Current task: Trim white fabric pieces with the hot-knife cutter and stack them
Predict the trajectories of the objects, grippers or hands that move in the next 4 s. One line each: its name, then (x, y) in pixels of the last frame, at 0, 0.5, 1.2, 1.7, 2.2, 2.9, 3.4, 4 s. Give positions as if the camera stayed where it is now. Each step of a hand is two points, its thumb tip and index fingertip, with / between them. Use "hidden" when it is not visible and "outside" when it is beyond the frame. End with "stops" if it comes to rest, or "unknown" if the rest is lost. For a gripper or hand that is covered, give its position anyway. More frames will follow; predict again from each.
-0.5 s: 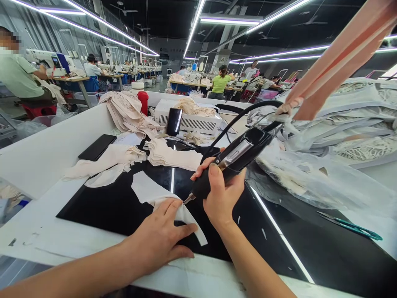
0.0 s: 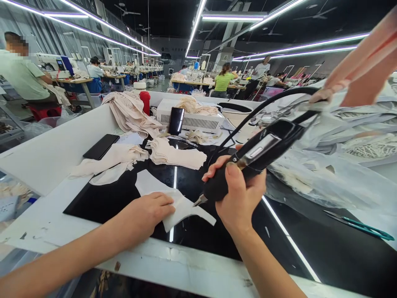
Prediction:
black hot-knife cutter: (251, 161) (290, 191) (276, 193) (276, 193) (276, 192) (277, 192) (264, 177) (256, 170)
white fabric piece: (170, 200) (163, 205) (160, 210) stops
left hand: (153, 210)/(174, 214) (159, 222)/(175, 226) (169, 225)/(169, 236) (184, 237)/(191, 239) (187, 234)/(189, 231) (184, 231)/(189, 231) (181, 232)/(189, 229) (183, 237)/(191, 230)
right hand: (222, 158)/(232, 159) (254, 192)/(258, 174) (240, 195)/(246, 177) (241, 196)/(246, 177) (241, 197)/(249, 177) (242, 196)/(249, 176) (233, 179)/(241, 166) (222, 170)/(232, 168)

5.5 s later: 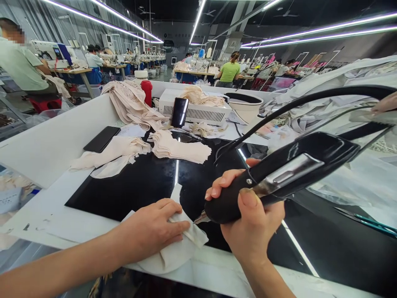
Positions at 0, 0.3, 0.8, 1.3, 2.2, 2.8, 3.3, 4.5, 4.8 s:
black hot-knife cutter: (277, 177) (268, 169) (250, 166) (246, 165) (242, 160) (229, 151) (220, 149) (322, 169) (318, 147)
white fabric piece: (172, 242) (171, 241) (171, 241) (165, 238) (166, 236) (166, 236) (165, 236) (172, 240) (174, 242)
left hand: (178, 231)/(185, 227) (179, 233)/(187, 226) (179, 234)/(187, 225) (181, 212)/(180, 214) (171, 219)/(177, 213) (172, 220)/(179, 213) (172, 221)/(179, 213) (188, 220)/(190, 226) (178, 215)/(184, 223)
right hand: (240, 181)/(249, 163) (233, 175)/(242, 163) (220, 168)/(230, 156) (216, 170)/(227, 158) (217, 166)/(230, 152) (206, 156)/(221, 147) (199, 153)/(215, 144) (263, 193)/(304, 176) (211, 229)/(210, 209)

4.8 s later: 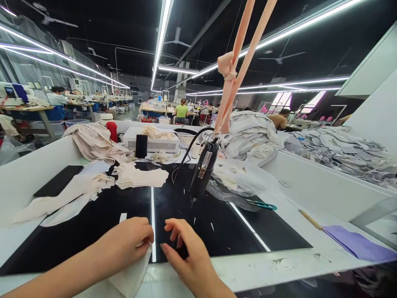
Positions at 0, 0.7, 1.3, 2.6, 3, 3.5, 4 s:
white fabric piece: (133, 267) (130, 232) (139, 164) (145, 176) (143, 172) stops
white fabric piece: hidden hidden hidden (72, 193) (72, 193) (87, 185) (80, 184)
left hand: (141, 242)/(147, 249) (122, 210)/(117, 209) (127, 164)/(126, 166) (140, 177)/(139, 169) (127, 164)/(127, 160) (95, 176)/(92, 173) (91, 168)/(91, 174)
right hand: (167, 242)/(164, 223) (141, 215)/(132, 224) unknown

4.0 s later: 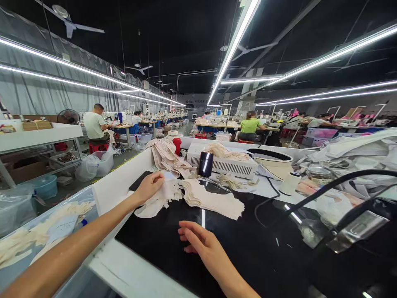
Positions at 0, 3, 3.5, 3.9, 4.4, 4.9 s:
black hot-knife cutter: (347, 244) (347, 244) (347, 244) (338, 226) (301, 212) (271, 207)
white fabric piece: (156, 191) (194, 275) (227, 297) outside outside outside
left hand: (164, 179)/(163, 185) (212, 244)/(209, 248) (223, 285)/(217, 283) (226, 295)/outside (238, 293)/outside (226, 297)/outside

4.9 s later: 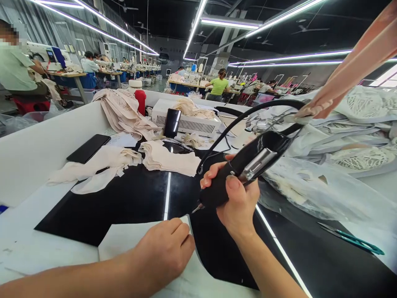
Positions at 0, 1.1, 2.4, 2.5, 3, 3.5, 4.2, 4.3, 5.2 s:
black hot-knife cutter: (243, 170) (243, 173) (242, 172) (241, 172) (244, 172) (242, 173) (235, 176) (235, 176) (310, 205)
white fabric piece: (164, 251) (161, 256) (162, 257) (161, 257) (161, 256) (162, 256) (162, 256) (162, 256) (142, 227)
left hand: (177, 236)/(182, 250) (181, 237)/(184, 245) (184, 237)/(189, 230) (183, 236)/(189, 230) (182, 235)/(188, 231) (181, 234)/(188, 230) (179, 234)/(187, 229) (180, 234)/(186, 230) (189, 235)/(194, 236)
right hand: (226, 172)/(227, 160) (225, 178)/(223, 164) (226, 177)/(223, 164) (225, 176)/(223, 164) (226, 176)/(225, 163) (222, 176)/(224, 164) (219, 179)/(218, 165) (218, 179)/(217, 165) (264, 209)/(262, 181)

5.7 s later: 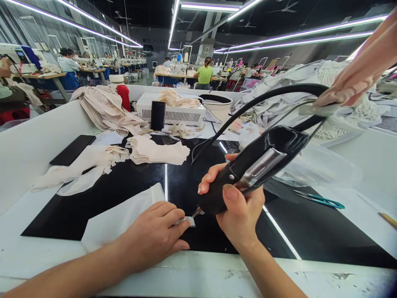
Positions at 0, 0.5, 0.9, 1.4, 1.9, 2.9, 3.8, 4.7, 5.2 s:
black hot-knife cutter: (251, 170) (250, 171) (254, 168) (246, 169) (252, 177) (265, 180) (257, 166) (257, 169) (260, 169)
left hand: (192, 245)/(190, 223) (187, 240)/(187, 220) (185, 238)/(187, 221) (185, 238)/(186, 221) (184, 233)/(187, 221) (173, 217)/(176, 225) (174, 221)/(178, 227) stops
right hand: (222, 181)/(227, 161) (223, 180)/(226, 161) (227, 175)/(228, 158) (216, 174)/(225, 162) (221, 183)/(227, 166) (234, 192)/(234, 169) (223, 172)/(229, 156) (226, 175)/(231, 160) (225, 177)/(228, 160)

